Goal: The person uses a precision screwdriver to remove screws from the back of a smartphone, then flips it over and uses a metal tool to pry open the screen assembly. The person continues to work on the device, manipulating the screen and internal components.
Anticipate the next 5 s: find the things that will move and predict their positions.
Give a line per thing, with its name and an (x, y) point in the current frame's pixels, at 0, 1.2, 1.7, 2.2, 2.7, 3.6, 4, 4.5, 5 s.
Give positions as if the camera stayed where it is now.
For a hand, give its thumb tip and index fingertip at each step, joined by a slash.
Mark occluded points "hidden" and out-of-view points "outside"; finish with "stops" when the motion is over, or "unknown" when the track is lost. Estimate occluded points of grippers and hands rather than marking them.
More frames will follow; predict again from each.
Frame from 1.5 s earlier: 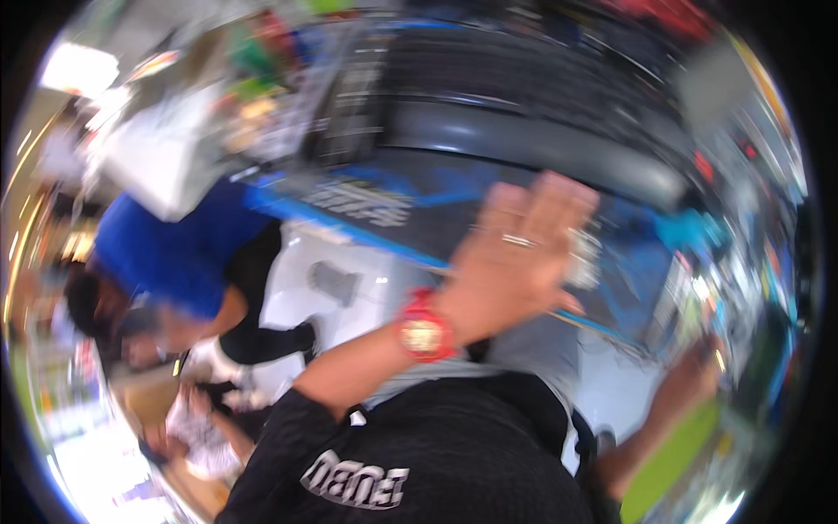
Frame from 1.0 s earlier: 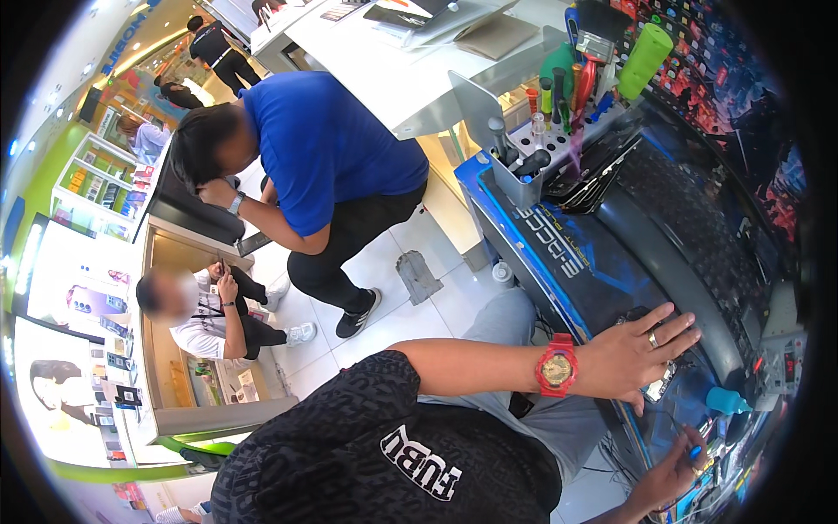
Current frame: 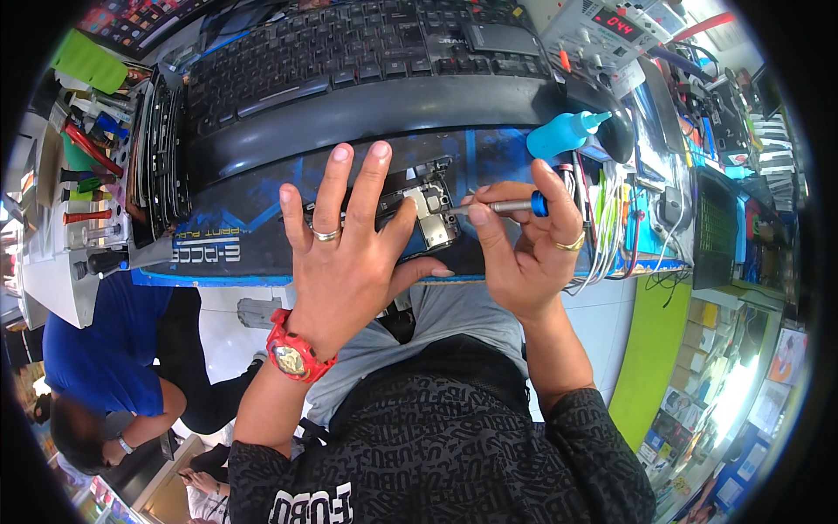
blue-capped precision screwdriver: (504, 206) (483, 200) (483, 198) (484, 196) (486, 195) (467, 191) (462, 190) (458, 191) (499, 200)
right hand: (474, 212)/(531, 156) (466, 205)/(502, 139) unknown

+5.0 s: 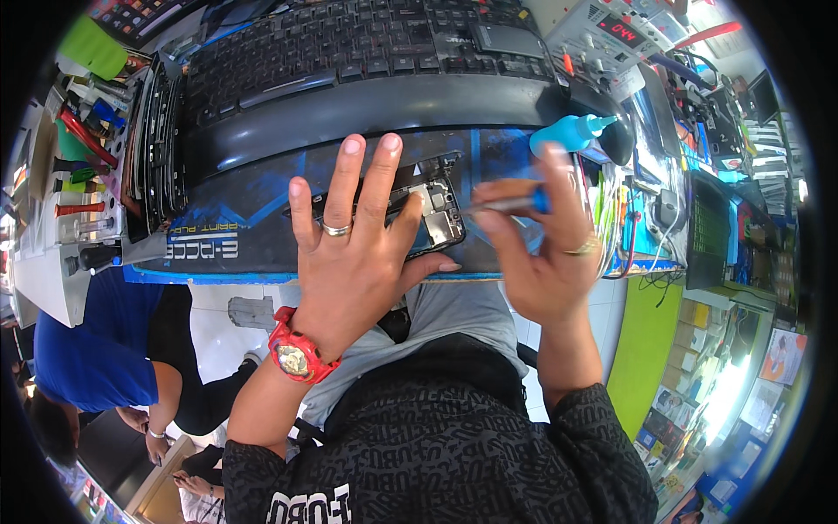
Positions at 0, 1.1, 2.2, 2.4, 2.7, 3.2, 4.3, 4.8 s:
blue-capped precision screwdriver: (508, 203) (597, 187) hidden hidden hidden hidden hidden hidden
pink-capped precision screwdriver: (570, 196) (570, 196) (570, 196) (570, 196) (570, 196) (549, 207) (554, 205) (553, 201)
right hand: (494, 211)/(551, 136) (594, 199)/(607, 176) (565, 206)/(575, 198) (571, 201)/(581, 185) (580, 209)/(587, 185) (549, 220)/(555, 204) (530, 204)/(545, 193) (526, 197)/(538, 188)

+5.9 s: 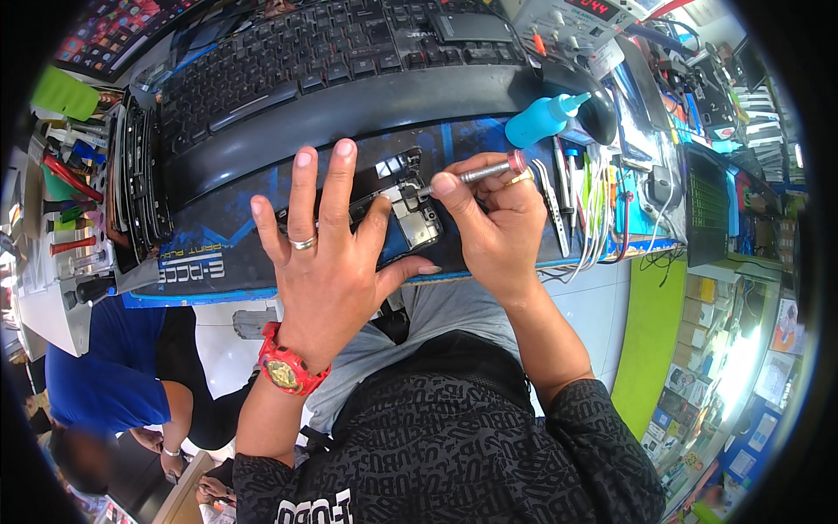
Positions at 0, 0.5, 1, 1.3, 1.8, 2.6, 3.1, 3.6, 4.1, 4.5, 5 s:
pink-capped precision screwdriver: (474, 174) (473, 174) (436, 177) (398, 180) (393, 178) (392, 182) (388, 184) hidden hidden hidden (397, 182)
right hand: (438, 178)/(451, 178) (438, 177)/(450, 180) (405, 189)/(428, 148) (399, 192)/(388, 115) (400, 185)/(375, 122) (395, 191)/(370, 131) (397, 189)/(374, 130) (401, 187)/(380, 128) (408, 191)/(379, 133) (407, 189)/(382, 131) (412, 189)/(396, 125)

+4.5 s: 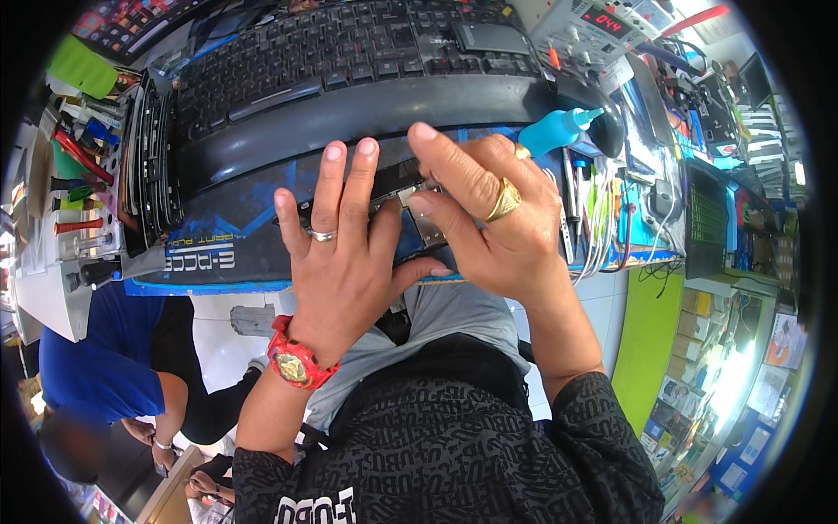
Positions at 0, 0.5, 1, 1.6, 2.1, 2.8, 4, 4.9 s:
opened black smartphone: (395, 216) (387, 221) (385, 219) (380, 220) (382, 218) (385, 216) (369, 220) (377, 213)
pink-capped precision screwdriver: hidden (428, 180) (436, 178) (435, 182) (431, 184) (638, 217) (548, 176) (548, 174)
left hand: (446, 258)/(384, 209) (417, 275)/(350, 175) (396, 261)/(343, 180) (377, 249)/(341, 181) unknown
right hand: (429, 189)/(413, 131) (433, 190)/(426, 127) (429, 191)/(423, 122) (430, 195)/(426, 123) (425, 196)/(418, 130) (641, 205)/(678, 174) (528, 183)/(606, 147) (520, 179)/(577, 147)

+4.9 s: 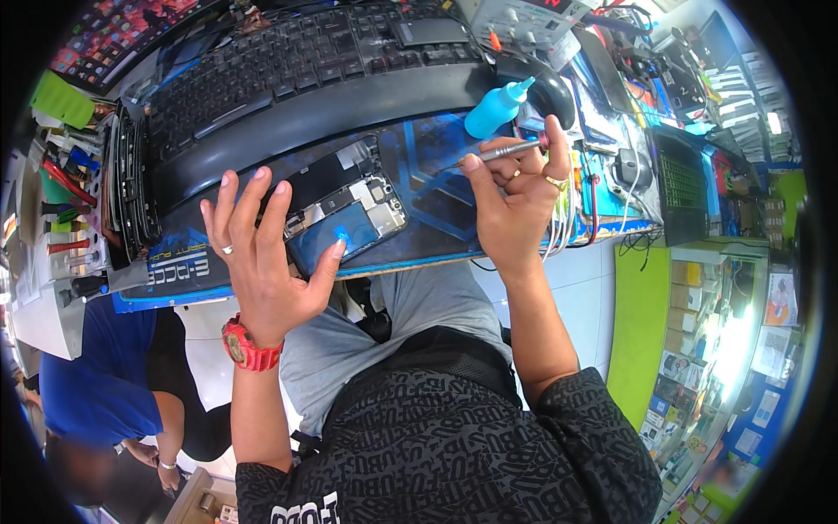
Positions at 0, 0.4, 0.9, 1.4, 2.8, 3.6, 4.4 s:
pink-capped precision screwdriver: (498, 153) (497, 154) (499, 157) (481, 149) (431, 143) (367, 156) (354, 155)
right hand: (471, 162)/(524, 124) (473, 163)/(547, 118) (474, 163)/(548, 118) (457, 152)/(526, 109) (411, 143)/(462, 108) (385, 164)/(380, 102) (380, 151)/(375, 98)

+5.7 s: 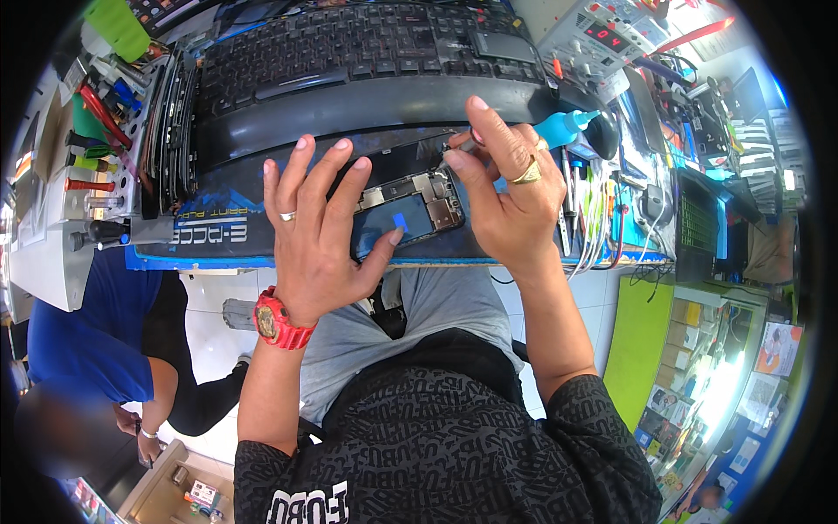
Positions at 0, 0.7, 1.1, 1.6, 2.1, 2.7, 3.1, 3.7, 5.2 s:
opened black smartphone: (392, 199) (398, 206) (390, 219) (387, 215) (392, 213) (388, 215) (397, 268) (377, 368) (380, 344)
pink-capped precision screwdriver: (462, 145) (606, 178) (580, 178) (589, 199) (589, 199) (589, 199) (589, 199) (589, 199) hidden
left hand: (385, 229)/(366, 159) (360, 190)/(366, 166) (379, 234)/(387, 218) (397, 248)/(379, 170) (394, 246)/(378, 158) (406, 218)/(390, 178) (409, 264)/(396, 231) (318, 355)/(379, 322) (330, 335)/(355, 294)
right hand: (453, 153)/(468, 100) (603, 193)/(612, 174) (575, 186)/(585, 178) (566, 216)/(576, 209) (457, 291)/(464, 273) (424, 284)/(431, 253) (435, 316)/(437, 262) (420, 384)/(409, 345) (418, 358)/(407, 317)

